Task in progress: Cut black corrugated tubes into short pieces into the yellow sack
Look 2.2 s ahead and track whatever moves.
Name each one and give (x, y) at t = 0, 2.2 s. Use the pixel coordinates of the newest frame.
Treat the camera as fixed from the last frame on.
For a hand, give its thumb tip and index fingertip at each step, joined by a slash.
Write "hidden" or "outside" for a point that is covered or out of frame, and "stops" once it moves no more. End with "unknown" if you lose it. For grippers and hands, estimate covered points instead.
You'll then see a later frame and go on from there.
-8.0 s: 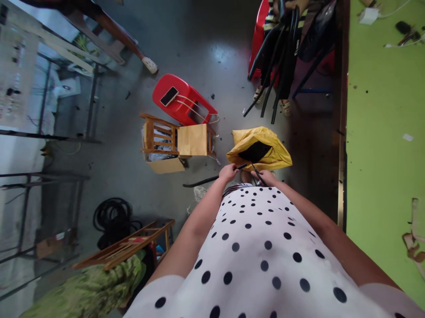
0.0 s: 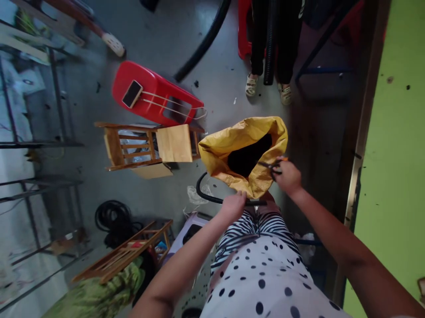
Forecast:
black corrugated tube: (219, 201) (209, 176)
black-handled scissors: (271, 166) (286, 163)
left hand: (240, 202)/(243, 195) (239, 177)/(240, 178)
right hand: (274, 167)/(274, 164) (280, 164)/(284, 165)

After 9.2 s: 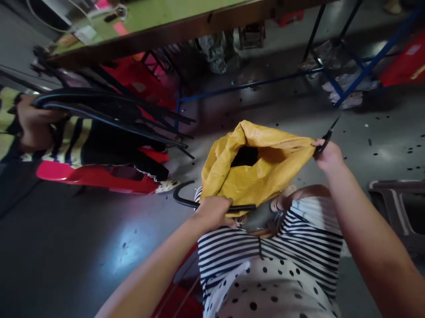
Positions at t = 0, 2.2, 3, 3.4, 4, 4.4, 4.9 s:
yellow woven sack: (251, 163) (245, 152) (245, 187) (243, 181) (247, 178) stops
black corrugated tube: (199, 206) (184, 146) (183, 163) (190, 164) (212, 195) (213, 194) (214, 190)
black-handled scissors: (325, 140) hidden hidden (255, 171) (251, 177) (257, 176) (253, 189)
left hand: (234, 220)/(230, 209) (209, 146)/(209, 142) (216, 157)/(217, 155) (219, 164)/(221, 161) (244, 189)/(238, 186) (236, 181)/(238, 177) (237, 177)/(236, 173)

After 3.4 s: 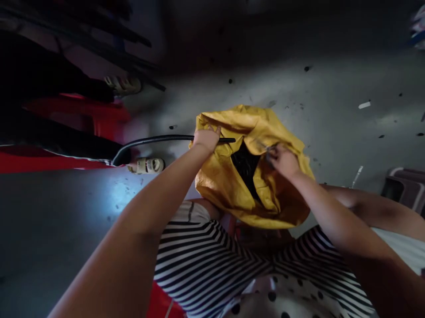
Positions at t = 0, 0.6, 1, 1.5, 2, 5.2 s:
yellow woven sack: (251, 166) (259, 171) stops
black corrugated tube: (166, 138) (209, 199) (213, 205) (212, 192) stops
black-handled scissors: (271, 154) (274, 179) (288, 188) (274, 197) (263, 194) (260, 193)
left hand: (215, 139)/(219, 131) (259, 193)/(248, 184) (251, 188)/(253, 176) (250, 177)/(247, 167) (243, 182)/(242, 174) (239, 181)/(239, 176)
right hand: (271, 160)/(272, 156) (264, 186)/(274, 180) (274, 195)/(283, 190) (263, 198)/(269, 196) (252, 192)/(263, 198) (250, 191)/(257, 196)

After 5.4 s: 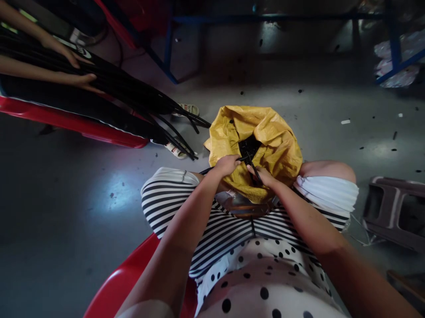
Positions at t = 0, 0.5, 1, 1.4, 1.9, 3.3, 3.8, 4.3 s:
black corrugated tube: (214, 168) (213, 168) (214, 167) (214, 166) (214, 166) (218, 165) (223, 165) (225, 164)

